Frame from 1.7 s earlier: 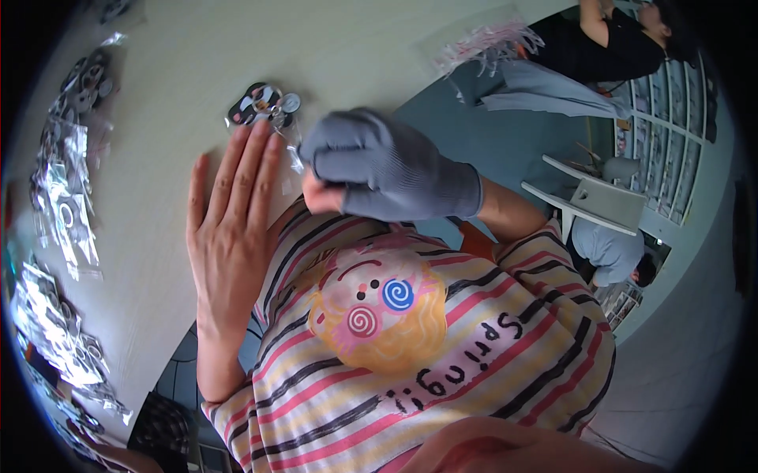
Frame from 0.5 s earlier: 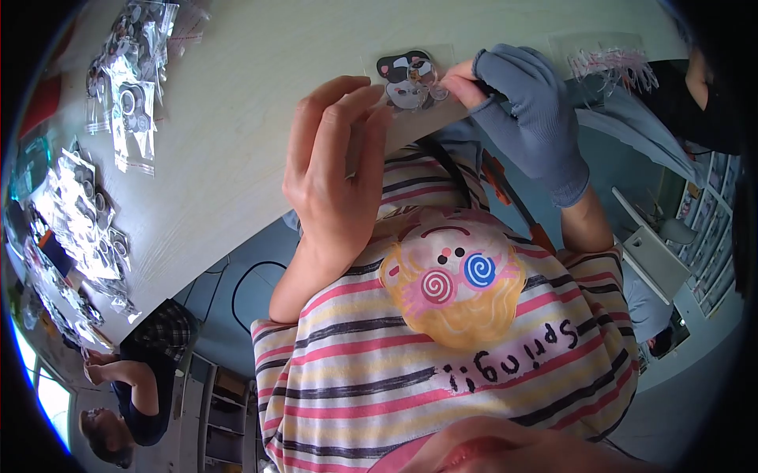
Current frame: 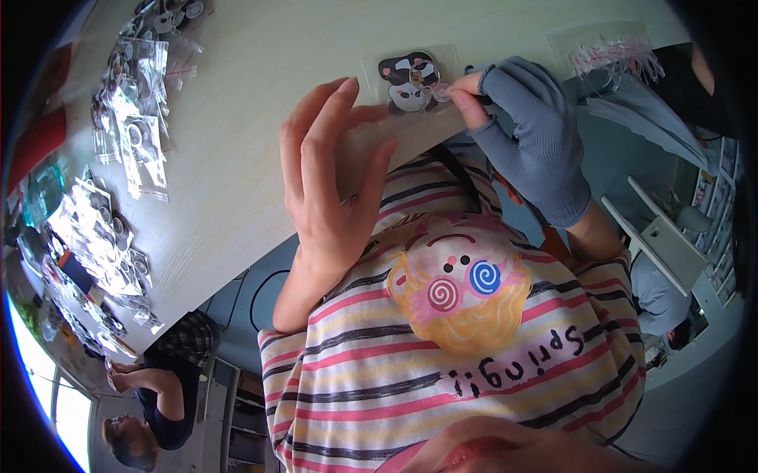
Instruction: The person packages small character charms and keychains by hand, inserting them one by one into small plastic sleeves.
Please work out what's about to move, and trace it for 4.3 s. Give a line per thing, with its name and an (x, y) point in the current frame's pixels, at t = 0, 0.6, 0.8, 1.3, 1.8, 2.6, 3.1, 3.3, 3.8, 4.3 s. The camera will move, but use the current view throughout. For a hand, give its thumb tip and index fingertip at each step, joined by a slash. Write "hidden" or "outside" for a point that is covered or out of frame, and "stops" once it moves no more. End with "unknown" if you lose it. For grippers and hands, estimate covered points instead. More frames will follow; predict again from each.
panda keychain in clear sleeve: (412, 83) (412, 80) (411, 79) (416, 79) (421, 81) (399, 84) (395, 87) (409, 95) (415, 102) (416, 110)
left hand: (377, 138)/(352, 86) (424, 164)/(436, 115) (429, 171)/(434, 110) (422, 163)/(435, 107) (420, 162)/(419, 108) (380, 103)/(372, 65) (399, 130)/(383, 54) (412, 129)/(389, 44) (420, 161)/(399, 63) (420, 172)/(403, 70)
right hand: (455, 100)/(466, 89) (455, 102)/(469, 83) (454, 105)/(469, 85) (463, 87)/(479, 80) (474, 118)/(441, 79) (437, 124)/(418, 79) (405, 76)/(416, 54) (405, 90)/(416, 66) (422, 103)/(420, 80) (418, 116)/(417, 95)

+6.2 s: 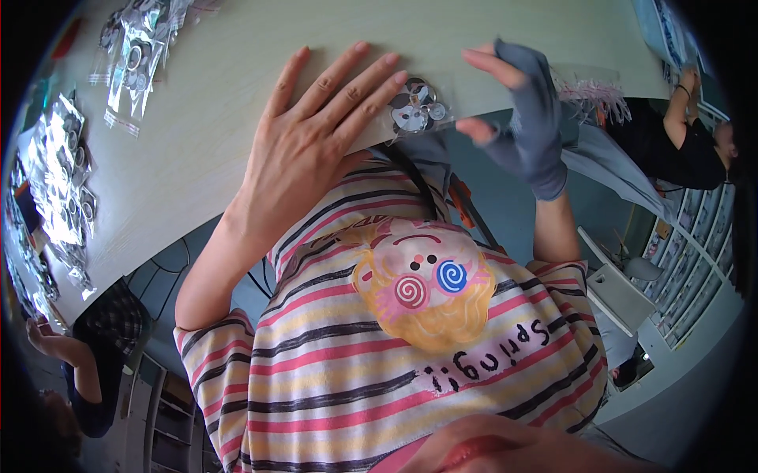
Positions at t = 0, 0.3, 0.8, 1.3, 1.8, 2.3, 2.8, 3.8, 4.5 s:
panda keychain in clear sleeve: hidden hidden (395, 81) (382, 100) (380, 93) (383, 89) (385, 89) (388, 93) outside
right hand: (453, 135)/(456, 108) (445, 115)/(451, 92) (463, 141)/(441, 102) (436, 138)/(423, 120) (419, 96)/(421, 84) (421, 93)/(423, 84) (426, 92)/(425, 85) (443, 91)/(446, 57) (445, 10)/outside

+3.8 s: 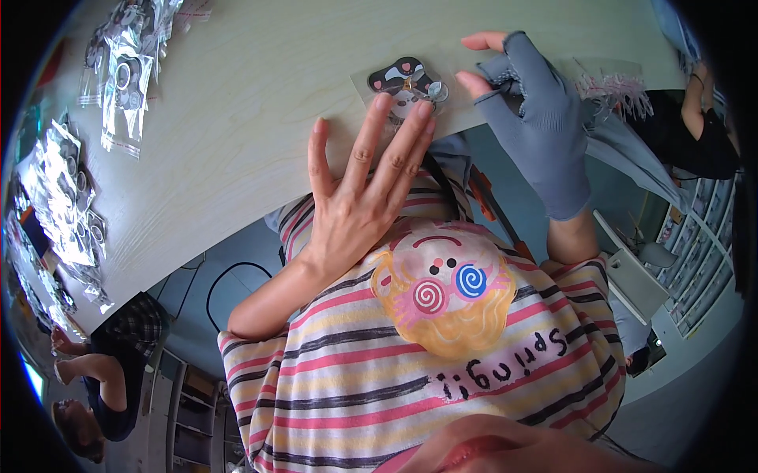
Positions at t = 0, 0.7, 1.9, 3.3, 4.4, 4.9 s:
panda keychain in clear sleeve: (405, 88) outside hidden hidden hidden hidden
panda keychain in clear sleeve: hidden hidden (382, 63) (376, 69) (379, 68) (377, 84)
left hand: (398, 166)/(423, 120) (387, 169)/(420, 126) (351, 68)/(399, 20) (348, 105)/(405, 54) (328, 96)/(331, 68) (347, 152)/(350, 137)
right hand: (465, 86)/(467, 50) outside (406, 129)/(388, 109) (587, 107)/(586, 104) (452, 62)/(437, 48) (423, 115)/(428, 104)

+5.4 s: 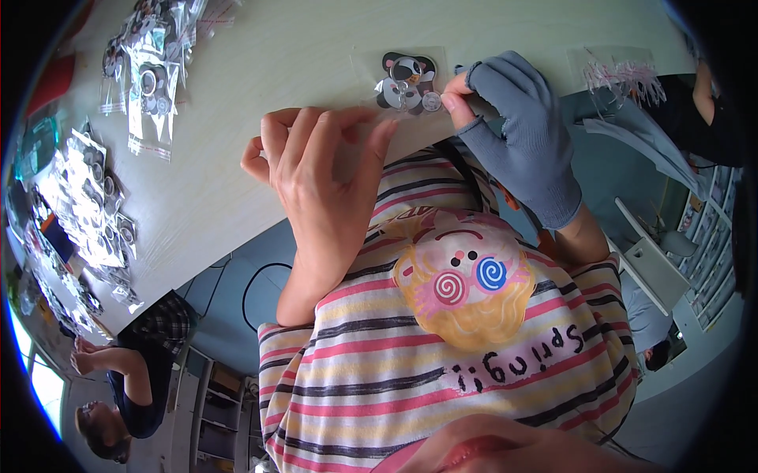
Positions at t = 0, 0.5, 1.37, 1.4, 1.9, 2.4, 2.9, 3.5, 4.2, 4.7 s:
panda keychain in clear sleeve: (407, 83) (409, 89) (409, 87) (408, 85) outside hidden hidden hidden hidden hidden
panda keychain in clear sleeve: hidden hidden hidden hidden hidden (424, 23) (407, 39) (402, 27) (386, 35) (383, 37)
left hand: (383, 128)/(364, 125) (375, 132)/(359, 135) (366, 136)/(355, 139) (363, 136)/(353, 138) (346, 132)/(334, 142) (378, 98)/(418, 39) (370, 120)/(397, 68) (412, 114)/(431, 70) (359, 125)/(383, 58) (346, 120)/(379, 60)
right hand: (445, 101)/(460, 93) (445, 101)/(460, 88) (453, 93)/(463, 80) (455, 90)/(462, 76) outside (497, 105)/(472, 78) (439, 139)/(430, 114) (501, 113)/(499, 82) (395, 129)/(397, 103) (434, 175)/(442, 158)

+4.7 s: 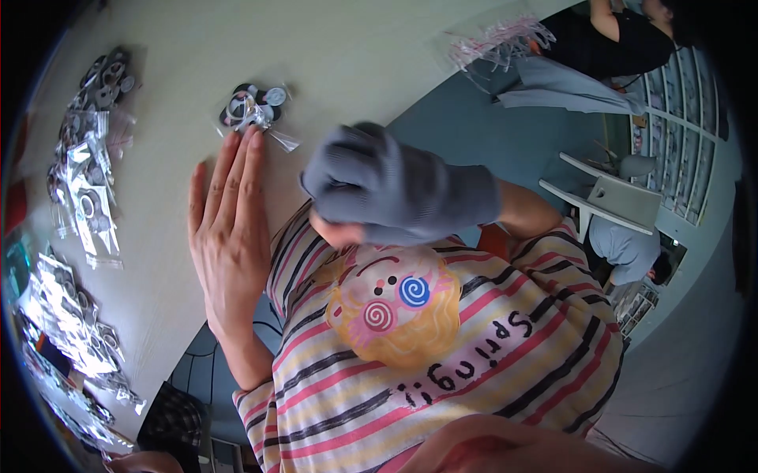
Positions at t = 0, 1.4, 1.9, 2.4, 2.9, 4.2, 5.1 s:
panda keychain in clear sleeve: (252, 109) (278, 145) (284, 143) (286, 140) (283, 126) hidden (271, 9)
left hand: (249, 194)/(254, 132) (260, 194)/(219, 173) (270, 217)/(261, 200) (315, 216)/(314, 165) (311, 214)/(309, 158) (278, 185)/(283, 104) (260, 187)/(283, 125)
right hand: (338, 215)/(336, 198) (312, 136)/(322, 124) (311, 124)/(317, 110) (313, 127)/(317, 113) (325, 105)/(307, 73) (316, 168)/(299, 154) (443, 154)/(446, 148)

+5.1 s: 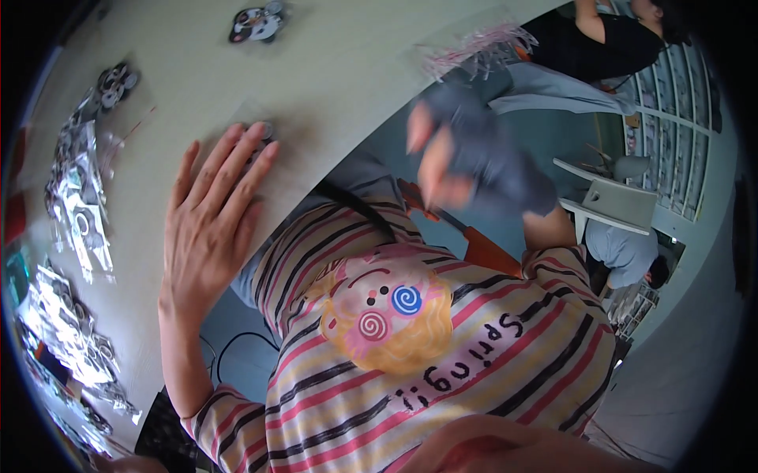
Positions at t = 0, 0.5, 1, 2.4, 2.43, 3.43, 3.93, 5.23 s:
panda keychain in clear sleeve: (261, 135) (252, 161) (270, 163) (265, 161) (264, 162) (226, 44) stops
panda keychain in clear sleeve: hidden hidden hidden hidden hidden hidden (241, 108) (250, 126)
left hand: (246, 201)/(268, 140) (278, 228)/(280, 201) (279, 212)/(253, 185) (258, 214)/(223, 183) (259, 214)/(224, 183) (193, 230)/(183, 208) (231, 139)/(241, 80) (234, 172)/(259, 113)
right hand: (425, 170)/(428, 163) (448, 99)/(446, 92) (327, 183)/(316, 165) (294, 156)/(314, 137) (294, 157)/(314, 137) (212, 94)/(169, 31) (323, 171)/(277, 149) (413, 134)/(409, 132)

